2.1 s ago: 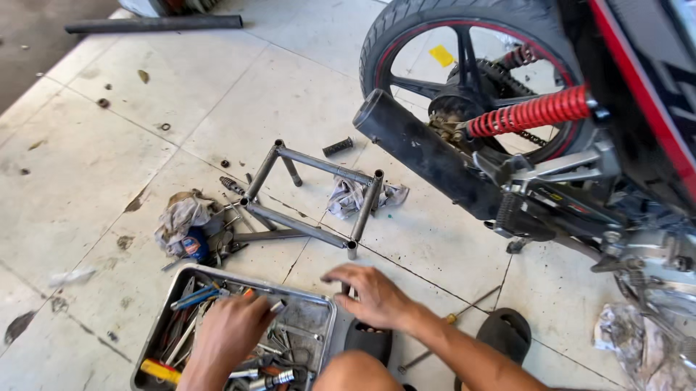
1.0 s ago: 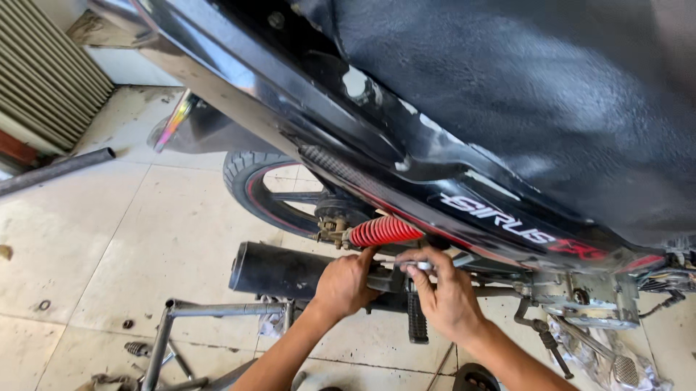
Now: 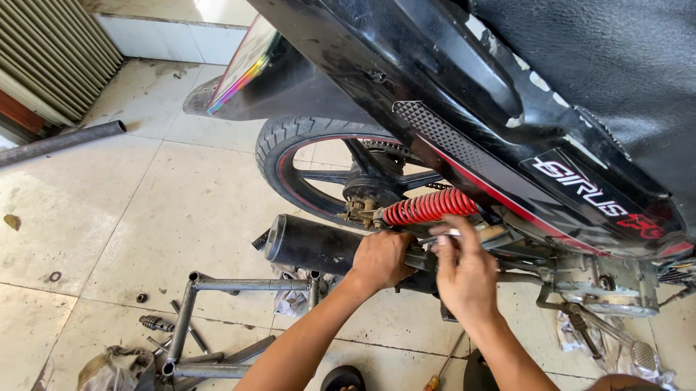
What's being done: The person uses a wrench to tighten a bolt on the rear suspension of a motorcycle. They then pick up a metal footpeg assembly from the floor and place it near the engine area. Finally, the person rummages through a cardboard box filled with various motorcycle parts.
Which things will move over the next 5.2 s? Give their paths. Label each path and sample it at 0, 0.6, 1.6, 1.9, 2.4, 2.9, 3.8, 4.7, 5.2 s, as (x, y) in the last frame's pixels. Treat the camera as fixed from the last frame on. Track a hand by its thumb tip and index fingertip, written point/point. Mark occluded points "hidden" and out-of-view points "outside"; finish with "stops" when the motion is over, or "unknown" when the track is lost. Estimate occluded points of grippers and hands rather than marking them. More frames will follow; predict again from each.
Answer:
silver socket-end wrench: (437, 237) (461, 245) (450, 240) (447, 238) (393, 231) (459, 243) (435, 237) (451, 249) (445, 239)
right hand: (446, 243)/(448, 223) (493, 253)/(495, 249) (412, 236)/(397, 221) (469, 239)/(466, 231) (391, 235)/(392, 221) (489, 252)/(495, 242) (435, 239)/(425, 241) (471, 254)/(466, 251) (453, 241)/(450, 239)

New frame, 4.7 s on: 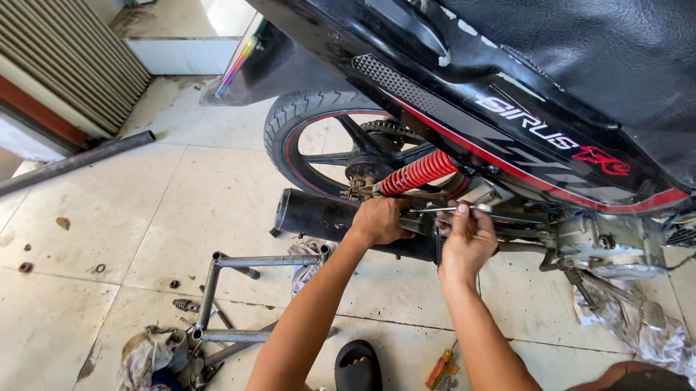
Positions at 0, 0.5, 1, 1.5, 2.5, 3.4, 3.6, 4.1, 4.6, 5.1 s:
silver socket-end wrench: (446, 209) (438, 197) (439, 204) (397, 196) (393, 196) (404, 186) (443, 197) (392, 206) (388, 190) (440, 194)
left hand: (412, 238)/(406, 220) (413, 236)/(408, 215) (413, 237)/(410, 217) (406, 224)/(399, 219) (407, 223)/(401, 215) (399, 224)/(398, 214) (414, 237)/(412, 214) (403, 228)/(400, 213) (402, 228)/(397, 215) (411, 237)/(407, 213)
right hand: (464, 211)/(461, 209) (446, 198)/(442, 197) (450, 205)/(446, 206) (394, 198)/(398, 194) (388, 194)/(393, 190) (398, 185)/(400, 182) (453, 194)/(443, 196) (387, 207)/(390, 203) (380, 195)/(388, 197) (446, 189)/(438, 195)

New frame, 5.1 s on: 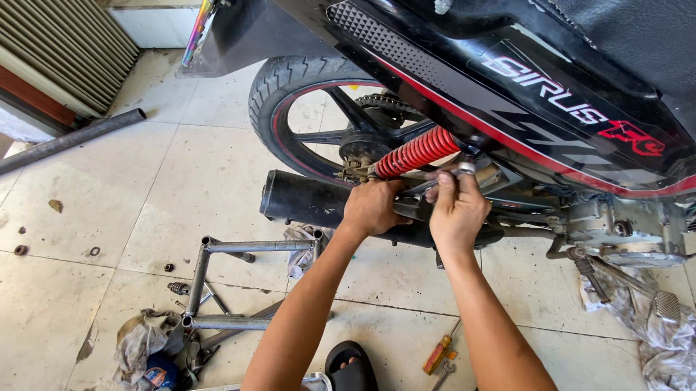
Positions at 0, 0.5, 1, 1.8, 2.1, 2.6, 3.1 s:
silver socket-end wrench: (437, 180) (448, 190) (403, 180) (447, 189) (435, 183) (434, 182) (316, 277)
right hand: (444, 175)/(435, 181) (465, 188)/(455, 192) (396, 186)/(407, 185) (463, 187)/(453, 189) (432, 177)/(437, 178) (429, 177)/(435, 184) (235, 289)/(224, 284)

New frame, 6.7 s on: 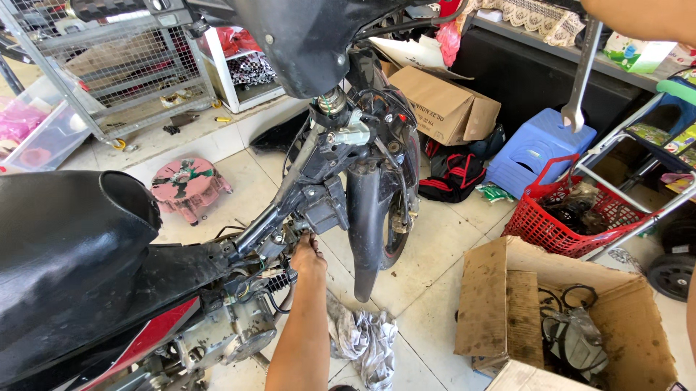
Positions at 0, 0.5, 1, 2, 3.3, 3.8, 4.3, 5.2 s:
left hand: (307, 236)/(309, 240) (308, 237)/(308, 241) (335, 262)/(337, 260) outside outside outside outside outside

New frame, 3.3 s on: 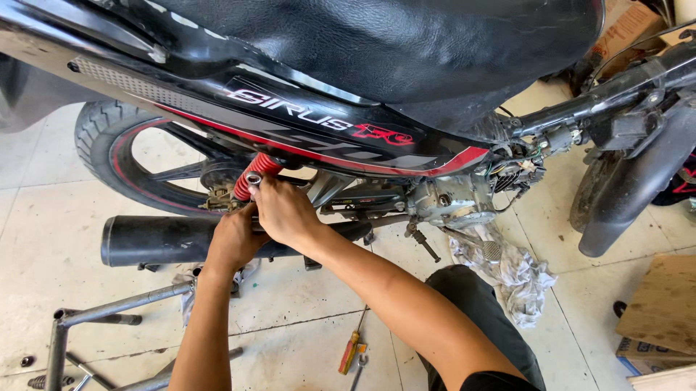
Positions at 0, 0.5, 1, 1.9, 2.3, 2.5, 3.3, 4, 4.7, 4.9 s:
silver socket-end wrench: (256, 190) (178, 214) (283, 190) (242, 193) (231, 189) (220, 197) (206, 213) (234, 204) (418, 197) (467, 276)
left hand: (271, 240)/(264, 223) (220, 238)/(210, 216) (260, 238)/(276, 208) (269, 229)/(261, 215) (252, 232)/(236, 233) (255, 240)/(236, 245) (260, 249)/(241, 252) (256, 242)/(240, 251) (249, 242)/(236, 252) (284, 234)/(277, 251)
right hand: (251, 197)/(261, 202) (176, 230)/(182, 221) (288, 180)/(281, 186) (231, 204)/(245, 200) (220, 199)/(234, 193) (220, 208)/(230, 202) (218, 211)/(215, 210) (229, 214)/(230, 206) (440, 225)/(432, 205) (545, 292)/(540, 295)

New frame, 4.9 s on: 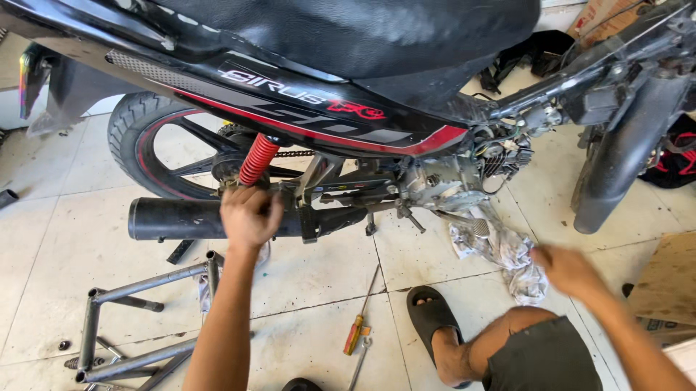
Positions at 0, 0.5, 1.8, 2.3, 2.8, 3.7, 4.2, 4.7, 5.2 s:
silver socket-end wrench: (448, 236) (522, 334) hidden hidden hidden (553, 332) (553, 332) (553, 332) hidden
open cardboard box of parts: (668, 299) (668, 299) (668, 299) (668, 299) (668, 299) (668, 299) outside outside outside
left hand: (278, 199)/(274, 216) (418, 235)/(427, 219) (450, 206)/(447, 190) (419, 257)/(403, 237) (326, 295)/(315, 285) (520, 280)/(521, 268) (510, 274)/(511, 266) (510, 266)/(509, 260) (529, 263)/(527, 259)
right hand: (525, 251)/(525, 259) (530, 350)/(524, 353) (542, 333)/(531, 323) (409, 204)/(393, 190) (434, 245)/(418, 229) (669, 333)/(666, 323) (683, 325)/(675, 301) outside/(674, 309) (695, 360)/(674, 339)

